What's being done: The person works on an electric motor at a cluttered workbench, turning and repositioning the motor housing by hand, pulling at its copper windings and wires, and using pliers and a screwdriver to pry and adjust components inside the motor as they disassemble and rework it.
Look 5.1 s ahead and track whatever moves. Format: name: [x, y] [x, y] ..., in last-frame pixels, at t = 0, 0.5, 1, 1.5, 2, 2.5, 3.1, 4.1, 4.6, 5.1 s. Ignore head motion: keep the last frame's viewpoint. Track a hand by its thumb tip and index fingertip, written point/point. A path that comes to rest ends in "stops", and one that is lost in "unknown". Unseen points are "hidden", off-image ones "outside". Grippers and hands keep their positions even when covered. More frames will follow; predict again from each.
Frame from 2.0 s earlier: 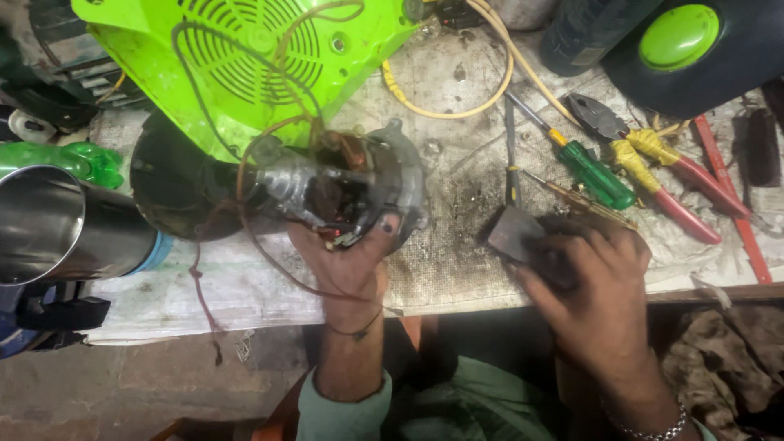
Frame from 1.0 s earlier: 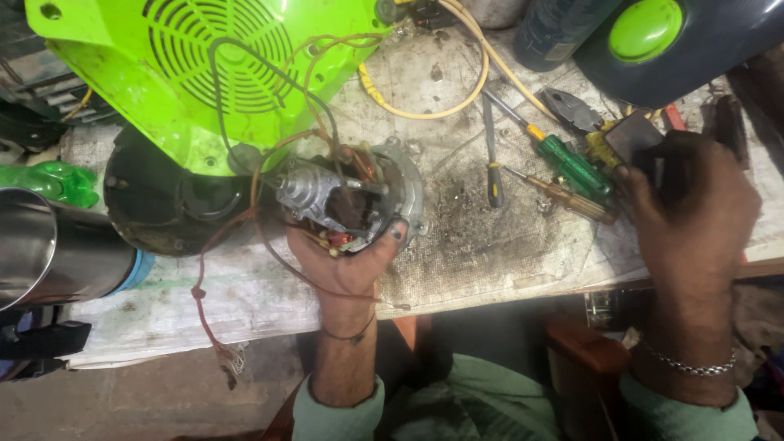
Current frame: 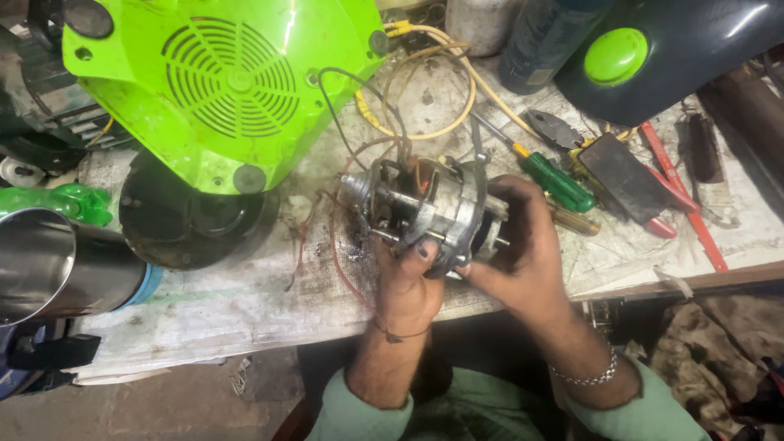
electric motor with wires: [426, 214] [427, 216] [425, 220] [414, 224] [384, 255] [365, 275] [363, 272] [393, 253] [396, 249] [404, 247]
left hand: [429, 248]/[414, 186] [445, 253]/[422, 190] [444, 255]/[420, 194] [427, 262]/[407, 199] [394, 302]/[381, 235] [369, 329]/[367, 256] [358, 327]/[364, 257] [391, 300]/[383, 223] [380, 286]/[395, 241] [400, 286]/[399, 225]
right hand: [461, 268]/[491, 182] [465, 270]/[488, 186] [462, 274]/[484, 185] [458, 279]/[479, 191] [425, 313]/[442, 229] [409, 334]/[425, 250] [405, 334]/[423, 248] [433, 307]/[477, 199] [431, 290]/[483, 205] [448, 275]/[486, 198]

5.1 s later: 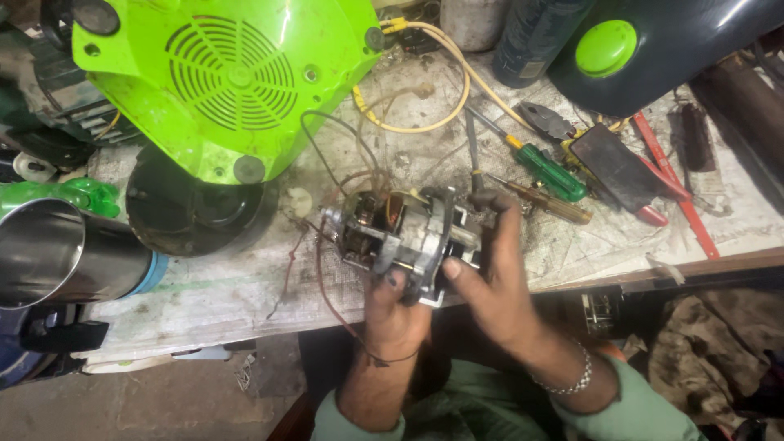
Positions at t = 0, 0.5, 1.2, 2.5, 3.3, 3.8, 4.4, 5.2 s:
electric motor with wires: [402, 239] [403, 239] [407, 227] [409, 227] [411, 231] [413, 235] [419, 233] [436, 230]
left hand: [398, 277]/[397, 218] [392, 271]/[403, 223] [407, 249]/[396, 206] [405, 258]/[391, 203] [427, 275]/[404, 207] [427, 284]/[403, 208] [442, 281]/[419, 207] [481, 274]/[437, 185]
right hand: [445, 266]/[483, 191] [434, 283]/[488, 193] [451, 250]/[470, 188] [448, 281]/[487, 179] [449, 286]/[490, 188] [450, 289]/[491, 193] [473, 276]/[491, 181] [478, 237]/[485, 195]

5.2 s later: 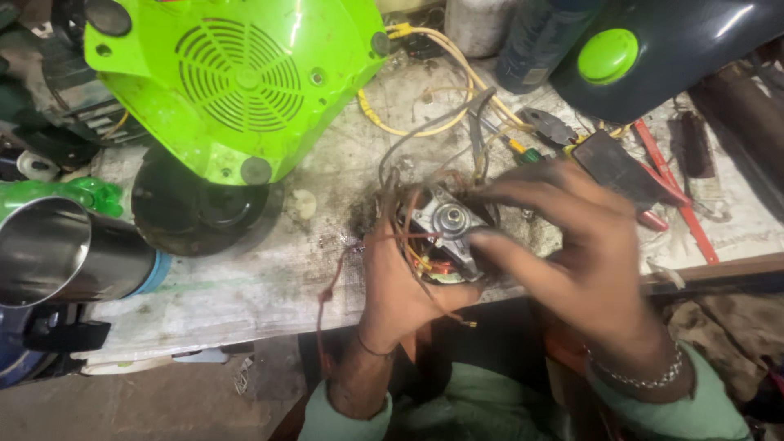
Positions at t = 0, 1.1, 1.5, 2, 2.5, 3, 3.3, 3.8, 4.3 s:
electric motor with wires: [439, 233] [415, 226] [442, 228] [451, 227] [453, 237] [455, 238] [458, 237] [462, 241] [465, 238]
dark sandpaper piece: [616, 167] [601, 155] [642, 132] [650, 140] [661, 152] stops
yellow and red handled pliers: [567, 145] [567, 145] [567, 145] [607, 138] [562, 230] [559, 235] [561, 233] [561, 240] [563, 220]
left hand: [484, 277]/[441, 188] [451, 264]/[383, 172] [472, 272]/[429, 187] [484, 269]/[451, 178] [508, 265]/[445, 166] [497, 263]/[442, 157] [501, 260]/[441, 156] [503, 267]/[462, 180] [492, 265]/[477, 194]
right hand: [481, 240]/[489, 199] [595, 184]/[599, 149] [606, 186]/[614, 159] [621, 168]/[626, 136] [629, 286]/[622, 244] [612, 310]/[597, 245] [607, 314]/[606, 257] [638, 308]/[592, 245] [649, 276]/[584, 213]

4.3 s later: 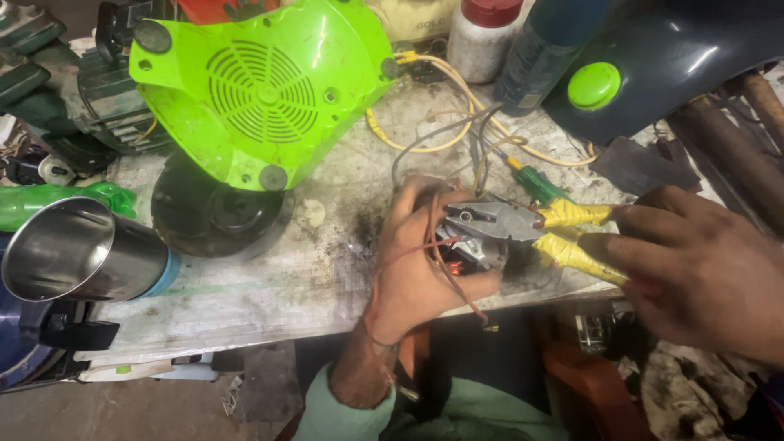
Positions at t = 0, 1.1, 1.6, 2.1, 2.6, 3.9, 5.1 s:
yellow and red handled pliers: [557, 232] [558, 250] [559, 260] [551, 240] [620, 151] [604, 183] hidden
amber handled screwdriver: [533, 211] [533, 211] [533, 211] [533, 211] [533, 211] [633, 45] [546, 117]
left hand: [491, 275]/[477, 206] [500, 269]/[472, 199] [502, 272]/[475, 209] [482, 282]/[472, 217] [482, 280]/[477, 191] [461, 214]/[455, 191] [477, 222]/[467, 198]
right hand: [639, 290]/[576, 229] [620, 324]/[586, 273] [620, 344]/[588, 286] [633, 304]/[573, 252] [637, 219]/[645, 190] [649, 52]/[675, 13] [530, 152]/[569, 30]

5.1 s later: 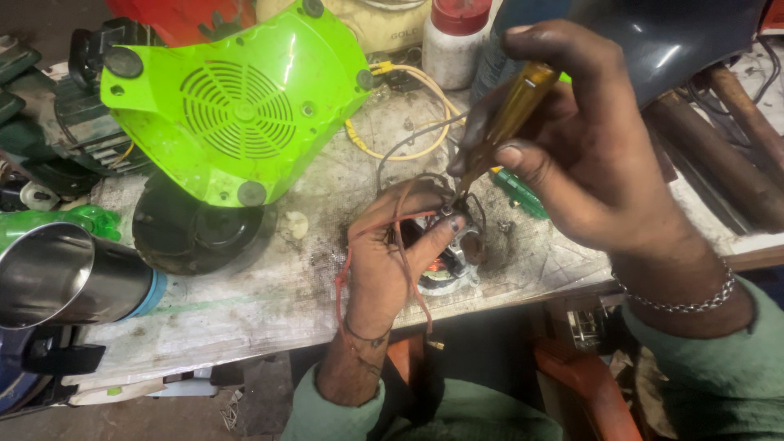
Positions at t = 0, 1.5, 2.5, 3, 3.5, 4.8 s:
electric motor with wires: [441, 249] [445, 237] [445, 232] [445, 232] [451, 233] [420, 221]
amber handled screwdriver: [505, 125] [460, 133] [481, 108] [472, 109] [457, 126] [522, 158]
left hand: [459, 226]/[447, 203] [476, 263]/[436, 174] [485, 258]/[450, 184] [484, 257]/[445, 183] [484, 255]/[447, 176] [460, 244]/[381, 162]
right hand: [500, 157]/[524, 39] [465, 164]/[446, 69] [474, 134]/[486, 13] [476, 134]/[468, 12] [451, 162]/[431, 60] [489, 184]/[491, 164]

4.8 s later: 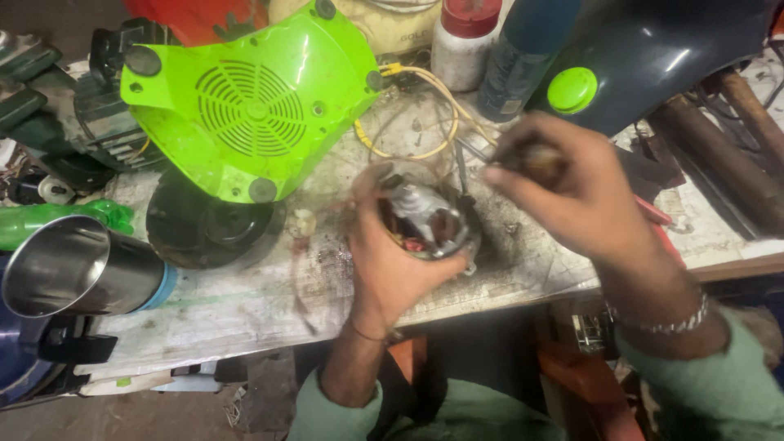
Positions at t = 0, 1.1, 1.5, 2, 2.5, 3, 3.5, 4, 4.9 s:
electric motor with wires: [426, 220] [440, 248] [441, 266] [444, 268] [445, 264] [448, 275] [446, 274] [440, 265] [441, 249]
amber handled screwdriver: [529, 159] [531, 271] [540, 297] [557, 309] [532, 309] [530, 323] [521, 325] [515, 309] [636, 123]
left hand: [466, 244]/[388, 162] [443, 292]/[370, 165] [437, 300]/[390, 161] [435, 323]/[402, 162] [422, 338]/[394, 169] [412, 352]/[394, 171] [420, 337]/[393, 174] [425, 333]/[392, 170] [466, 295]/[420, 205]
right hand: [495, 185]/[497, 165] [474, 308]/[479, 215] [465, 323]/[492, 233] [477, 333]/[497, 252] [456, 332]/[496, 242] [463, 343]/[495, 254] [448, 339]/[500, 257] [456, 335]/[499, 249] [598, 182]/[600, 113]

